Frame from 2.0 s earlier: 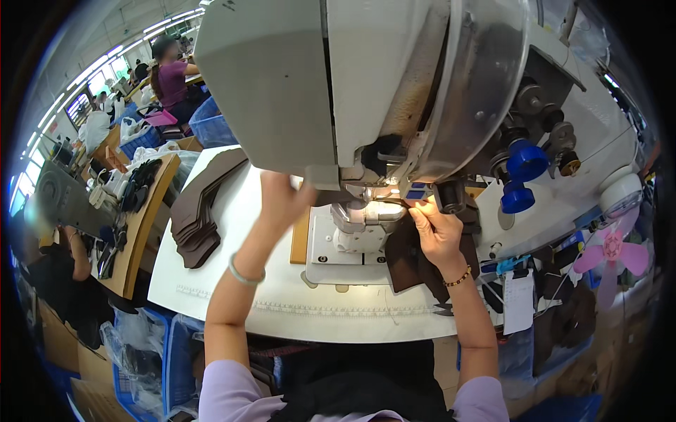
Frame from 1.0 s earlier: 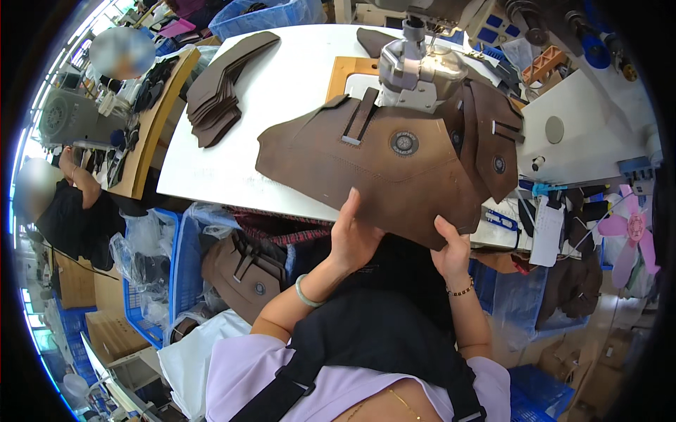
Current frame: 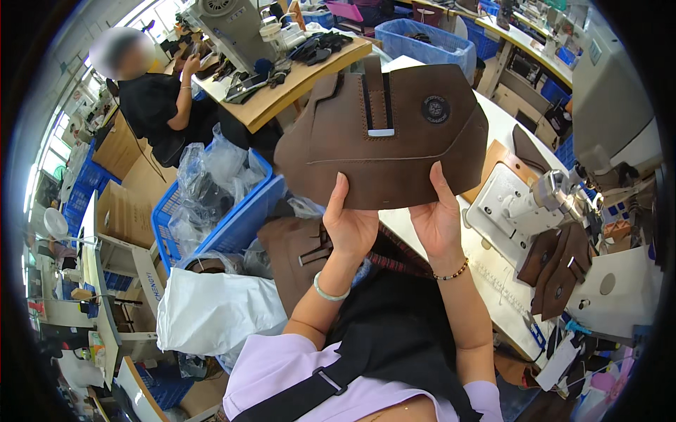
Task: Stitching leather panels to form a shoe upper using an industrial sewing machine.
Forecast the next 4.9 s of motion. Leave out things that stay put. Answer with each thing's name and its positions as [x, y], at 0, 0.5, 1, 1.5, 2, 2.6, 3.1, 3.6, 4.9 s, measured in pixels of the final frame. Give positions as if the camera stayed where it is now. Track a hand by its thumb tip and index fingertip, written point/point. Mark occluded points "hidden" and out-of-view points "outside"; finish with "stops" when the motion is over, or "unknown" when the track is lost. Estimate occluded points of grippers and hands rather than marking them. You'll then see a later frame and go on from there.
stitched brown leather shoe upper with badge: [382, 137] [399, 117] [385, 120] [374, 127] [362, 137] [384, 126] [385, 134] [298, 265] [371, 277]
brown leather panel with badge and pull loop: [563, 269] [563, 269] [563, 269] [563, 269] [563, 269] [563, 269] [563, 269] [563, 269] [543, 274]
left hand: [335, 177]/[352, 153] [363, 152]/[381, 133] [385, 154]/[391, 135] [390, 155]/[390, 139] [390, 156]/[386, 141] [302, 162]/[311, 147] [289, 167]/[299, 151] [256, 238]/[263, 233] [416, 71]/[422, 49]
right hand: [442, 165]/[429, 147] [460, 148]/[444, 132] [468, 151]/[456, 134] [466, 152]/[454, 136] [459, 151]/[449, 140] [440, 164]/[438, 144] [444, 171]/[431, 150] [476, 167]/[463, 150] [570, 205]/[581, 202]

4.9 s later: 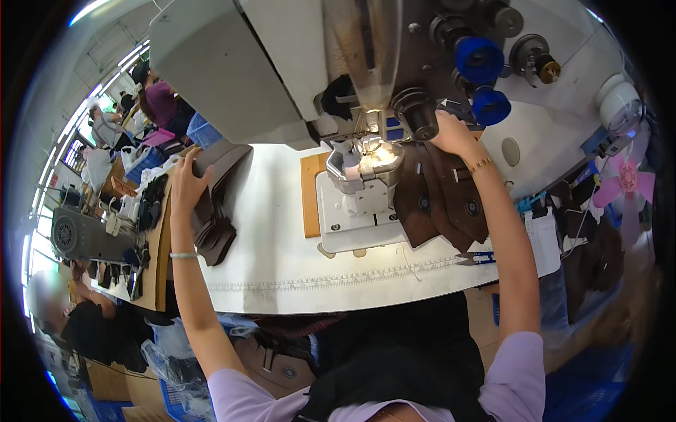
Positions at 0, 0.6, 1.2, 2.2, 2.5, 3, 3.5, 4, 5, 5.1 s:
brown leather panel with badge and pull loop: [461, 195] [472, 186] [413, 243] [368, 246] [376, 245] [372, 238] [388, 240] [389, 231] stops
plain curved brown leather strip: [217, 169] [287, 206] [290, 200] [290, 200] [286, 209] [266, 200] [340, 207] [339, 201] stops
left hand: [209, 169]/[200, 148] [350, 220]/[344, 196] [340, 262]/[340, 250] [312, 258]/[314, 249] [302, 195]/[292, 180] [292, 168]/[273, 137] [340, 239]/[355, 191] [349, 227]/[361, 181] [350, 220]/[357, 173] [351, 220]/[358, 173]
right hand: [423, 126]/[432, 111] [434, 115]/[438, 93] [487, 200]/[482, 169] [427, 200]/[407, 187] [429, 205]/[408, 191] [410, 197]/[392, 180] [412, 203]/[398, 189] [411, 205]/[398, 192] [410, 201]/[396, 184] [410, 200]/[396, 185]

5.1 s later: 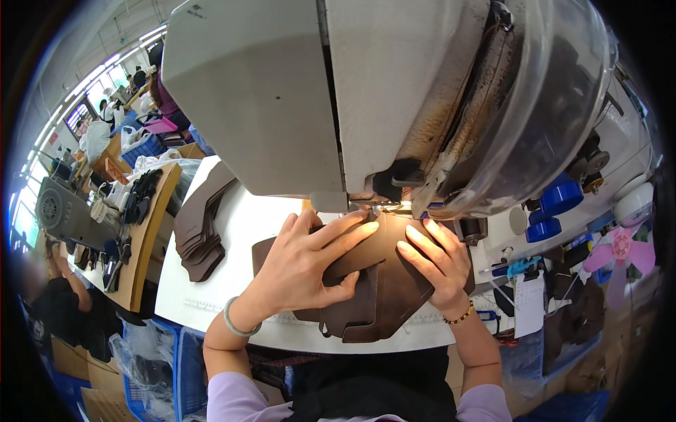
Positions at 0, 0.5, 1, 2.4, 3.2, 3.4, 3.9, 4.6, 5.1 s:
brown leather panel with badge and pull loop: [389, 290] [388, 292] [388, 293] [383, 279] [381, 276] [380, 273] [375, 273] stops
plain curved brown leather strip: [343, 256] [341, 259] [345, 255] [319, 254] [319, 243] [322, 240] stops
left hand: [349, 275]/[364, 228] [345, 275]/[359, 228] [347, 271]/[360, 227] [330, 268]/[373, 247] [334, 271]/[374, 246] [333, 266]/[371, 239] [324, 258]/[364, 233] [324, 257]/[366, 237] [321, 258]/[364, 239]
right hand: [410, 260]/[401, 245] [412, 262]/[398, 245] [414, 263]/[401, 243] [385, 276]/[384, 265] [386, 274]/[385, 260] [388, 264]/[385, 252] stops

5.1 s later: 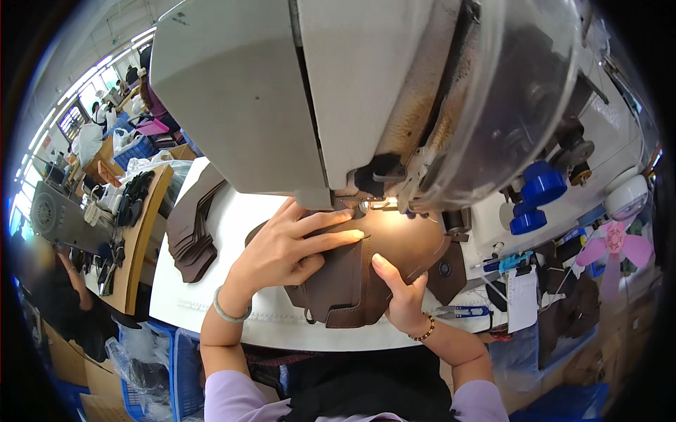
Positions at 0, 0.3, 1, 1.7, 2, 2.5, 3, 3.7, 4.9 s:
brown leather panel with badge and pull loop: [364, 271] [366, 270] [364, 261] [365, 256] [365, 258] stops
plain curved brown leather strip: [312, 234] [313, 235] [314, 224] [310, 220] [310, 222] [310, 219] [308, 221] [306, 225] [286, 254]
left hand: [312, 255]/[354, 236] [315, 254]/[354, 234] [317, 246]/[352, 222] [317, 238]/[348, 214] [316, 235]/[348, 213] [316, 235]/[347, 211] [317, 235]/[348, 211] [319, 237]/[346, 214] [326, 212]/[331, 208]
right hand: [376, 260]/[375, 250] [378, 255]/[377, 246] [380, 244]/[375, 239] [384, 240]/[381, 261] [387, 239]/[379, 255] [387, 240]/[373, 237] [384, 241]/[375, 243] [391, 233]/[381, 233] [448, 237]/[444, 214]

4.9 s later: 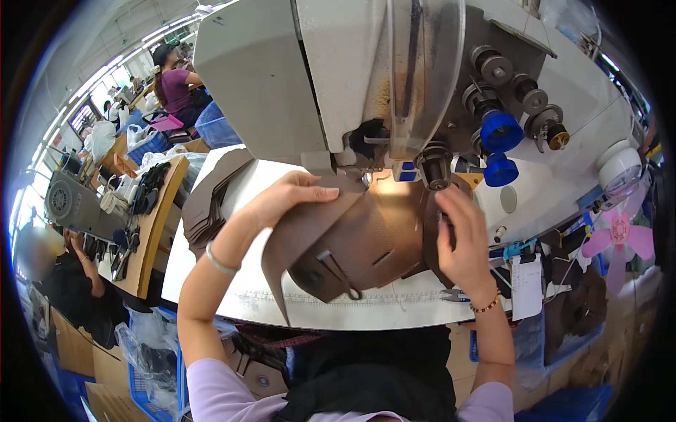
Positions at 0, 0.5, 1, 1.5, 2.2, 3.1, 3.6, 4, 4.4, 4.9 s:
brown leather panel with badge and pull loop: [370, 241] [405, 251] [407, 248] [407, 249] [410, 252] [407, 253] [411, 248] [410, 245] stops
plain curved brown leather strip: [296, 232] [349, 256] [349, 252] [350, 251] [350, 258] [342, 261] [345, 255] stops
left hand: [333, 192]/[339, 192] [353, 198]/[358, 213] [355, 206]/[356, 216] [356, 199]/[359, 217] [345, 230]/[370, 212] [343, 234]/[369, 211] [346, 231]/[369, 207] [345, 227]/[367, 202] [351, 223]/[363, 198] [351, 232]/[367, 210]
right hand: [447, 217]/[441, 194] [423, 230]/[405, 209] [423, 234]/[408, 214] [422, 232]/[408, 212] [434, 228]/[409, 205] [425, 232]/[414, 211] [428, 224]/[412, 203] [426, 219]/[412, 198] [430, 222]/[418, 199] [430, 222]/[418, 198]

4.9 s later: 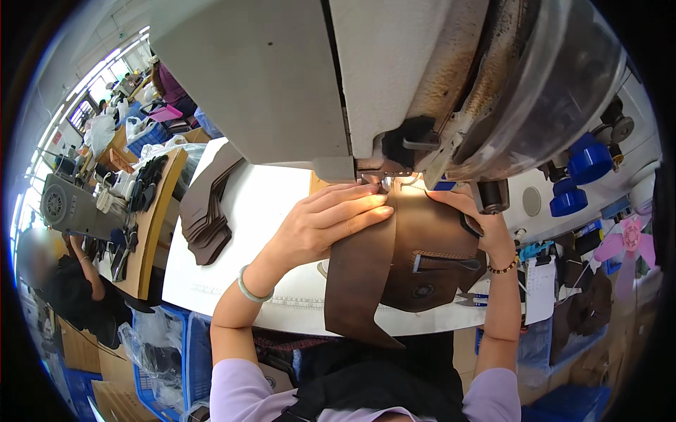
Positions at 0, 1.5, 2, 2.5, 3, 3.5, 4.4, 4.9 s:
brown leather panel with badge and pull loop: [431, 245] [426, 236] [429, 242] [427, 246] [431, 247] [429, 254] [430, 234] [431, 228]
left hand: [365, 236]/[384, 211] [363, 231]/[382, 206] [361, 251]/[379, 244] [367, 254]/[380, 246] [373, 250]/[382, 245] [374, 257]/[383, 253] [370, 230]/[384, 216] [362, 227]/[382, 207]
right hand: [448, 222]/[437, 196] [491, 192]/[502, 176] [432, 274]/[417, 244] [429, 278]/[416, 250] [435, 268]/[424, 248] [434, 273]/[426, 262] [437, 235]/[432, 219] [438, 218]/[435, 195]

